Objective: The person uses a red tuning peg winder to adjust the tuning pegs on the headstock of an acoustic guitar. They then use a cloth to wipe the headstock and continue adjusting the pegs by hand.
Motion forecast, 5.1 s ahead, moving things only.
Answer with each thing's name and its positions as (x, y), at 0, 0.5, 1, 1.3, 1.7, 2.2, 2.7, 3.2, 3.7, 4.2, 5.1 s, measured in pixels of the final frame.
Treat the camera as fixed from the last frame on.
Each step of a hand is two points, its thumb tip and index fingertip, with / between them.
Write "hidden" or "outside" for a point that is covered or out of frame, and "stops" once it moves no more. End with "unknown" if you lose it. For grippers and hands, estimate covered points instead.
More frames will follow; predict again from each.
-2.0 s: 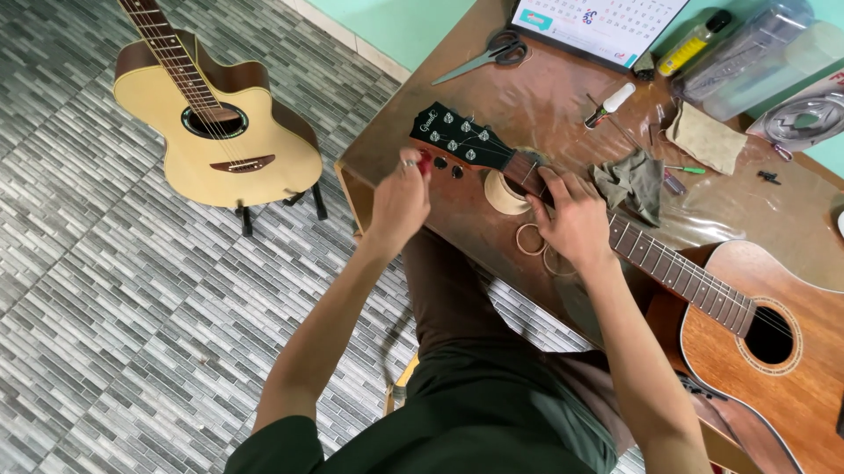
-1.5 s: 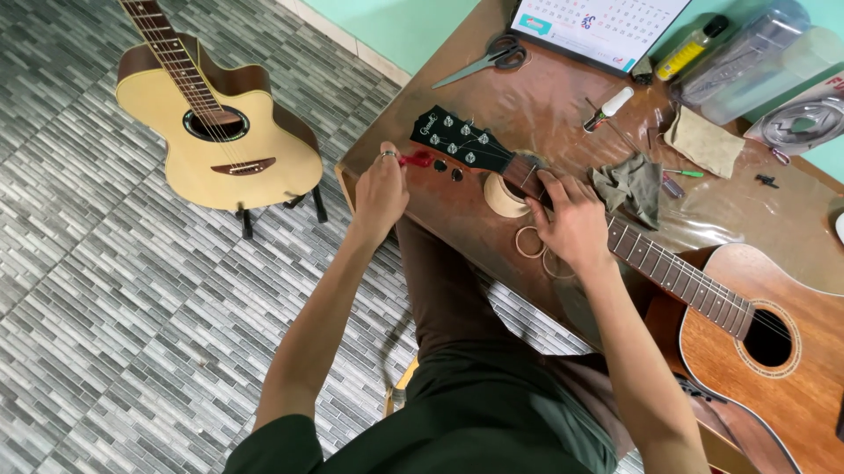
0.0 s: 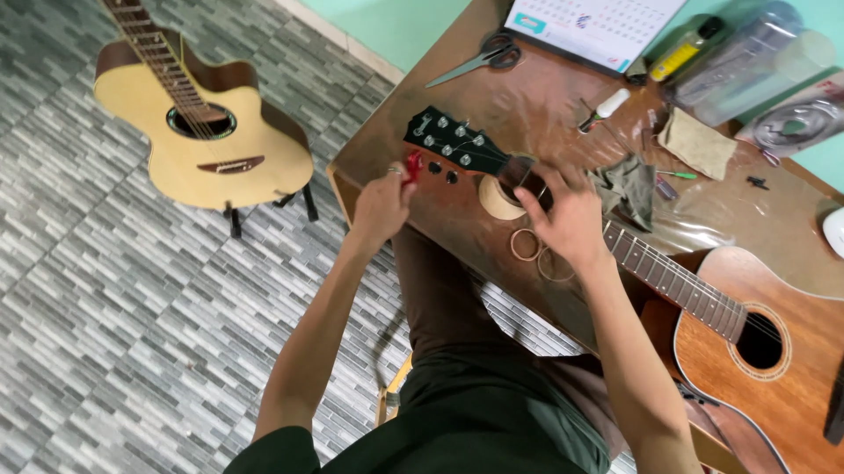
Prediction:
left hand: (417, 187)/(407, 185) (398, 155)/(395, 157) (391, 158)/(389, 160) (420, 173)/(413, 170) (395, 151)/(390, 155) (399, 148)/(391, 150) (395, 147)/(392, 148) (398, 147)/(392, 149) (424, 188)/(414, 186) (414, 160)/(406, 163) (406, 183)/(397, 192)
right hand: (518, 191)/(533, 168) (446, 141)/(442, 137) (448, 139)/(447, 136) (445, 142)/(454, 134) (448, 137)/(444, 130) (487, 133)/(479, 131) (489, 173)/(483, 158) (485, 174)/(482, 153) stops

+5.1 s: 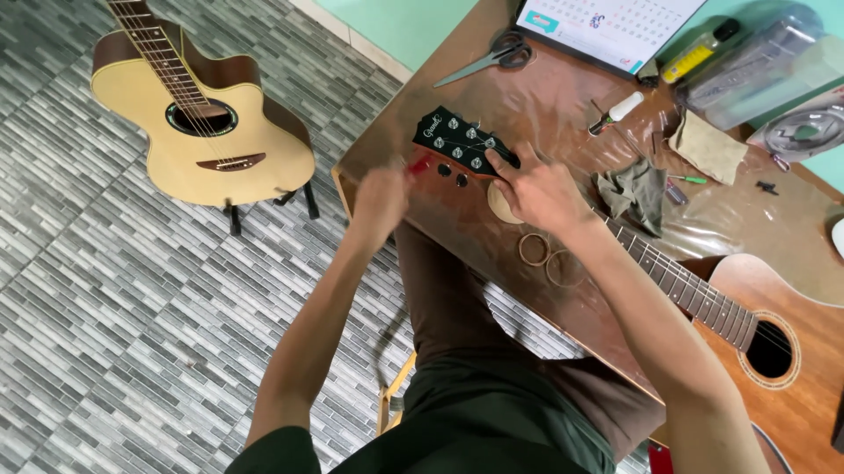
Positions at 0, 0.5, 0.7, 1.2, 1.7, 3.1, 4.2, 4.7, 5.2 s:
red tuning peg winder: (418, 167) (424, 166) (416, 161) (423, 169) (428, 164) (417, 163) (415, 162) (419, 172) (396, 189)
left hand: (415, 188)/(405, 198) (441, 191)/(427, 193) (407, 153)/(400, 159) (430, 189)/(417, 187) (440, 185)/(429, 185) (405, 164)/(397, 168) (407, 166)/(399, 170) (414, 185)/(411, 168) (426, 180)/(403, 201)
right hand: (499, 183)/(489, 159) (498, 182)/(490, 161) (497, 183)/(489, 160) (498, 182)/(489, 158) (498, 184)/(488, 160) (493, 185)/(491, 153) (433, 151)/(442, 150) (467, 136)/(465, 126) (492, 164)/(487, 161)

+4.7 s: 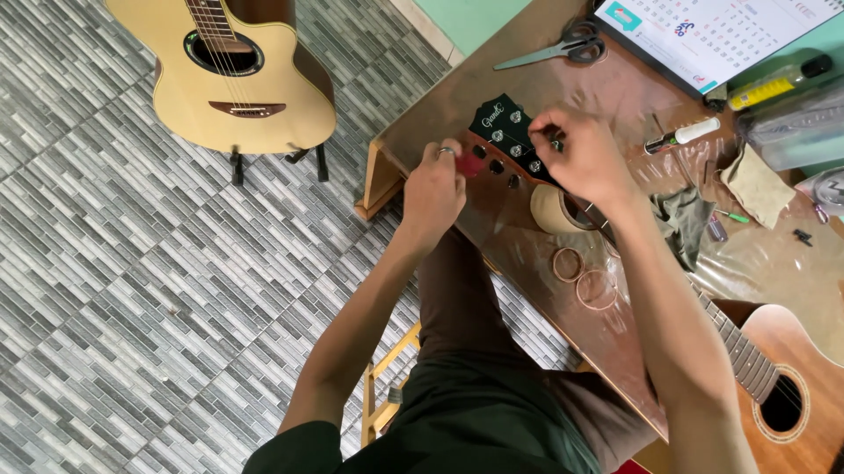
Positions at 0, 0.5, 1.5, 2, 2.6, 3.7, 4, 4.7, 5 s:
red tuning peg winder: (466, 163) (442, 179) (480, 146) (480, 132) (506, 135) (438, 152) (437, 168) (421, 173) (447, 142)
left hand: (457, 176)/(458, 158) (477, 175)/(445, 193) (485, 140)/(482, 123) (485, 123)/(484, 116) (498, 116)/(482, 139) (452, 154)/(454, 146) (446, 173)/(448, 162) (431, 177)/(433, 170) (456, 146)/(459, 135)
right hand: (532, 136)/(533, 125) (560, 175)/(555, 170) (477, 218)/(477, 212) (500, 192)/(500, 191) (525, 156)/(525, 152) (521, 123)/(517, 123) (495, 113)/(498, 126) (514, 143)/(506, 138) (507, 148)/(507, 140)

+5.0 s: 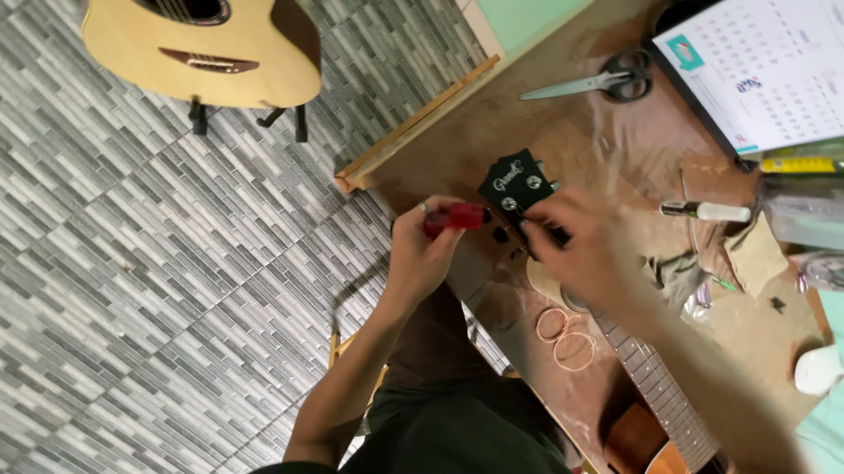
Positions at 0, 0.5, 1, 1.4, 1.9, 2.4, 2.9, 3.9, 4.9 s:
red tuning peg winder: (456, 217) (489, 206) (634, 168) (609, 185) (596, 172) stops
left hand: (466, 220)/(472, 208) (502, 201)/(505, 201) (634, 188)/(621, 171) (600, 188)/(607, 181) (588, 123)/(591, 103) (508, 215)/(497, 200) (506, 203)/(504, 202) stops
right hand: (523, 227)/(525, 221) (506, 214)/(512, 218) (516, 198)/(518, 222) (512, 211)/(503, 225) (498, 207)/(500, 208) (515, 200)/(523, 196) (511, 190)/(508, 188) (513, 199)/(519, 190) (553, 186)/(557, 179)

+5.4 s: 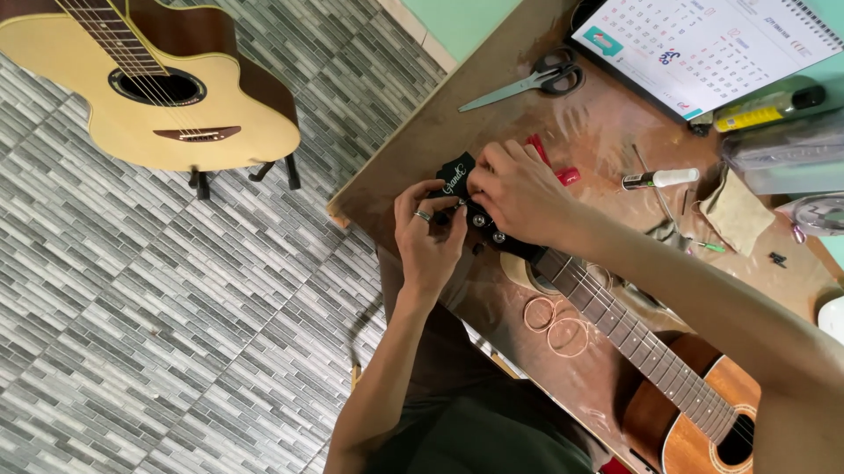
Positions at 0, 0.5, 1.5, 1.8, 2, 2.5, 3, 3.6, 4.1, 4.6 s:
left hand: (459, 208)/(453, 204) (448, 222)/(443, 187) (457, 201)/(443, 162) (463, 183)/(443, 179) (463, 186)/(439, 184) (460, 191)/(440, 186) (450, 200)/(443, 175) (441, 190)/(437, 178) (439, 204)/(440, 181) (419, 179)/(439, 191)
right hand: (474, 199)/(483, 189) (521, 214)/(518, 199) (531, 257)/(542, 222) (529, 258)/(540, 222) (528, 260)/(540, 223) (526, 260)/(539, 226) (475, 256)/(480, 223) (432, 248)/(459, 208) (476, 277)/(488, 246) (487, 242)/(477, 209)

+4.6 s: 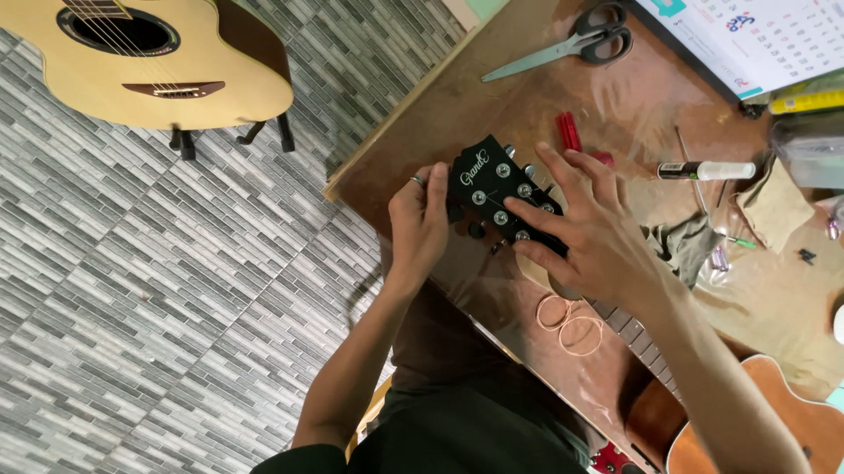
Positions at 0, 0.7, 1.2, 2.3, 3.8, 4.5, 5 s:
left hand: (439, 168)/(461, 180) (446, 174)/(455, 173) (447, 172)/(457, 170) (471, 181)/(459, 172) (469, 192)/(458, 174) (462, 187)/(461, 174) (441, 175)/(441, 170)
right hand: (516, 245)/(506, 206) (480, 262)/(480, 179) (509, 271)/(501, 195) (505, 263)/(508, 193) (508, 255)/(513, 196) (506, 255)/(512, 196) (694, 254)/(705, 241)

